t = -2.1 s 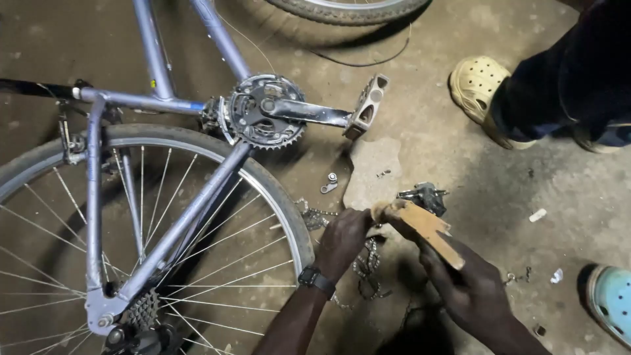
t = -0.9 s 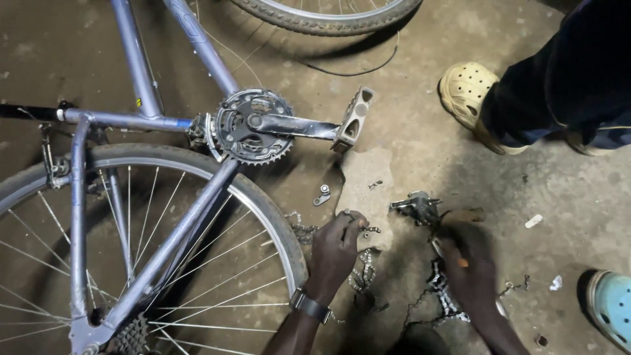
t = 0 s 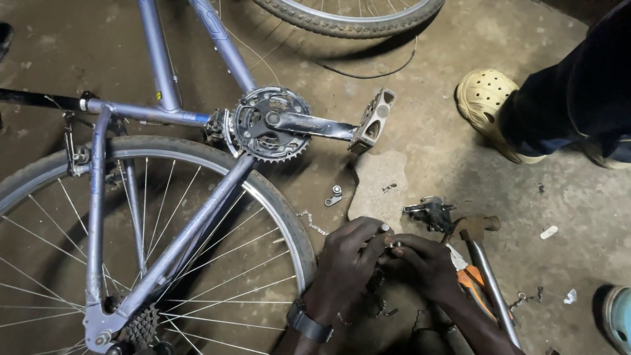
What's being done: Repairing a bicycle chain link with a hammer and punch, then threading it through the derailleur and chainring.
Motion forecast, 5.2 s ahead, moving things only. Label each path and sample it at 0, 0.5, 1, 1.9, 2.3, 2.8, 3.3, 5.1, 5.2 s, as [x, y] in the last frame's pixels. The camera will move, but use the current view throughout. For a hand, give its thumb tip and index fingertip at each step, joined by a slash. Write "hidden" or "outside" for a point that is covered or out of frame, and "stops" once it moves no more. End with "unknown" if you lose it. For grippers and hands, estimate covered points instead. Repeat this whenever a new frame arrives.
claw hammer with metal handle: [485, 268] [485, 268] [485, 268] [485, 268] [485, 268] [485, 268] [485, 268] [485, 268] [535, 269]
thin metal punch: [385, 229] [384, 219] [366, 220] [371, 221] [366, 220] [365, 217] hidden hidden hidden
bicycle chain: [388, 250] [384, 260] [376, 258] [378, 255] [374, 252] [374, 245] [375, 283] hidden [395, 286]
left hand: [388, 237]/[384, 230] [388, 225]/[387, 226] [363, 210]/[370, 225] [369, 215]/[364, 249] [364, 218]/[367, 242] [373, 216]/[370, 237] [384, 237]/[377, 243] [384, 209]/[387, 202] [387, 218]/[391, 211]
right hand: [400, 252]/[390, 243] [396, 255]/[385, 256] [392, 252]/[381, 247] [393, 247]/[387, 248] [389, 243]/[392, 257] [388, 231]/[386, 228] [386, 238]/[383, 229] [496, 281]/[496, 254] [496, 254]/[497, 225]

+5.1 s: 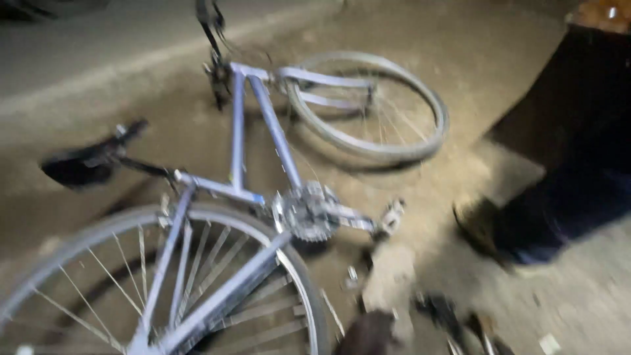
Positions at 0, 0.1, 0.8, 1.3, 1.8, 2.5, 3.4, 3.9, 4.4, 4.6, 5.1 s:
claw hammer with metal handle: [486, 337] [476, 282] [410, 290] [426, 292] [449, 297] [461, 310] stops
thin metal punch: hidden hidden hidden hidden [344, 256] [344, 258] hidden hidden [366, 259] [369, 261] hidden
bicycle chain: hidden [371, 317] [354, 337] [355, 334] [352, 323] [349, 307] [347, 299] [351, 303] [365, 328] stops
left hand: [365, 243]/[369, 237] [368, 252]/[372, 246] [358, 276]/[363, 268] [358, 277]/[362, 270] [353, 269]/[357, 267] [349, 268]/[356, 265] [352, 269]/[363, 265] [354, 263]/[361, 260] [368, 270]/[370, 266] [369, 273]/[370, 268] [369, 275]/[372, 272]
right hand: [460, 316]/[460, 292] [460, 290]/[461, 265] [409, 293]/[401, 270] [418, 298]/[415, 278] [444, 305]/[454, 286] [389, 271]/[378, 263] [370, 271]/[362, 265] [377, 269]/[370, 254] [471, 305]/[467, 297] [473, 309]/[469, 300] [465, 312]/[464, 302]

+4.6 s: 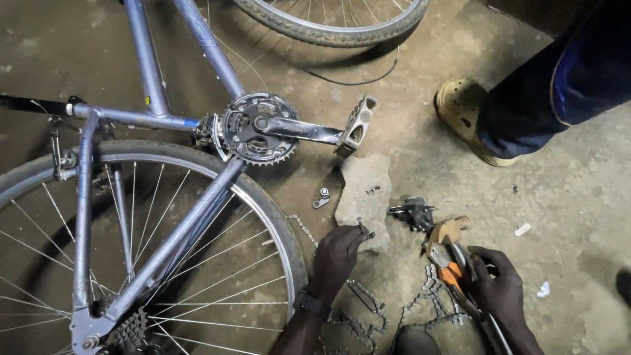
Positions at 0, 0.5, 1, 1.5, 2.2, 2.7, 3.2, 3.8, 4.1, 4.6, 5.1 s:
claw hammer with metal handle: [463, 264] [462, 263] [464, 260] [428, 252] [465, 248] [471, 273] stops
thin metal punch: [362, 226] hidden hidden hidden [354, 218] [343, 222] stops
bicycle chain: [363, 296] [363, 296] [362, 301] [365, 298] [360, 292] [353, 282] [349, 276] [346, 277] [344, 277] [343, 277] [348, 287]
left hand: [363, 239]/[364, 233] [363, 241]/[366, 237] [360, 242]/[367, 232] [364, 244]/[369, 236] [359, 236]/[360, 230] [353, 236]/[358, 233] [349, 229]/[355, 231] [348, 229]/[350, 244] [347, 229]/[349, 240] [347, 228]/[350, 240] [345, 224]/[340, 226]
right hand: [476, 263]/[472, 254] [468, 266]/[467, 257] [461, 268]/[462, 259] [435, 268]/[425, 245] [460, 267]/[466, 242] [421, 255]/[421, 237] [371, 239]/[363, 239] [370, 242]/[360, 236] [370, 242]/[361, 237] [371, 243]/[361, 238] [366, 244]/[361, 244]

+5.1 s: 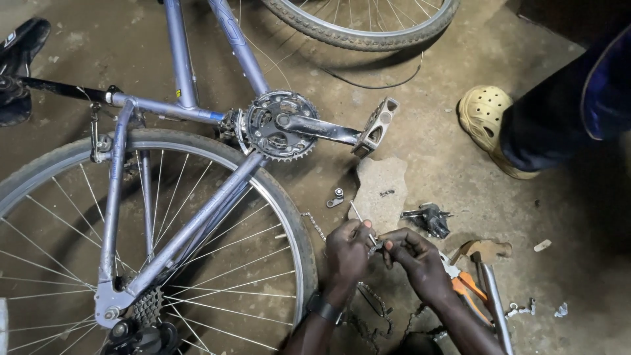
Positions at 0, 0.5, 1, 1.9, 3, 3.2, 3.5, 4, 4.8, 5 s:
thin metal punch: [363, 223] [367, 224] [373, 227] [365, 232] [328, 239] stops
bicycle chain: [367, 288] [373, 294] [375, 290] [383, 303] [385, 250] stops
left hand: [368, 226]/[362, 227] [369, 226]/[375, 236] [367, 219]/[377, 231] [346, 225]/[362, 231] [378, 238]/[380, 235] [375, 237]/[375, 240] [378, 240]/[380, 241] [378, 235]/[380, 230] stops
right hand: [388, 246]/[382, 247] [391, 248]/[391, 237] [399, 243]/[393, 251] [405, 236]/[397, 237] [389, 269]/[394, 220] [390, 268]/[394, 223] [393, 271]/[400, 226] [395, 269]/[406, 220] [394, 278]/[403, 226] [394, 277]/[404, 227]

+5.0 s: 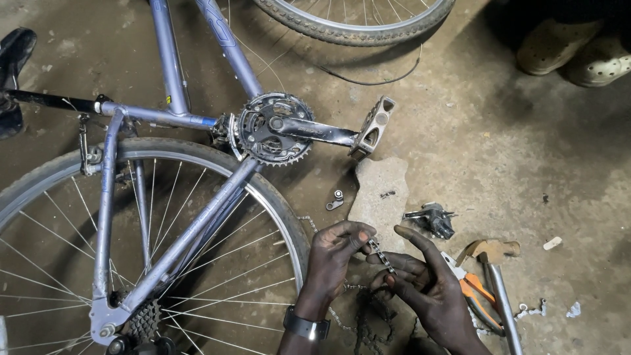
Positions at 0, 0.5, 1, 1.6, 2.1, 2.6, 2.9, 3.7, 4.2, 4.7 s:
bicycle chain: [381, 256] [380, 254] [379, 254] [383, 256] [385, 254] [383, 253] [380, 258] [386, 256] [389, 242] [384, 253]
left hand: [370, 236]/[371, 230] [369, 238]/[370, 231] [370, 237]/[371, 232] [376, 242]/[376, 239] [382, 250]/[379, 236] [382, 252]/[380, 237] [379, 253]/[377, 241] [390, 257]/[385, 247] [396, 254]/[392, 239] [387, 250]/[386, 245]
right hand: [390, 282]/[400, 229] [392, 274]/[392, 242] [390, 276]/[384, 255] [393, 274]/[387, 257] [395, 265]/[392, 258] [392, 262]/[383, 266] [391, 264]/[386, 269] [390, 259]/[384, 265] [398, 256]/[388, 267] [399, 259]/[390, 267]

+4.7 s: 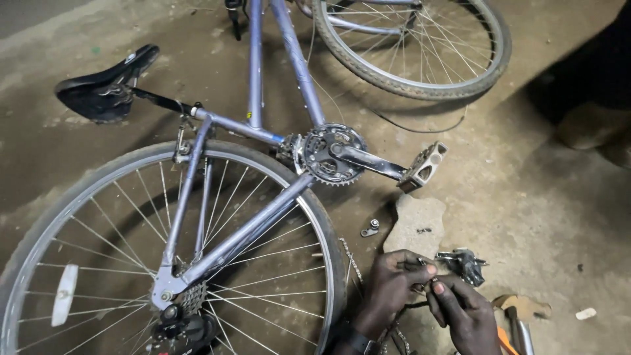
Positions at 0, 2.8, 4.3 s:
bicycle chain: [426, 276] [320, 249] [290, 224]
left hand: [431, 273]/[430, 267] [326, 261]/[341, 220] [256, 213]/[262, 208]
right hand: [439, 286]/[429, 292] [337, 6]/[335, 50] [427, 193]/[416, 193]

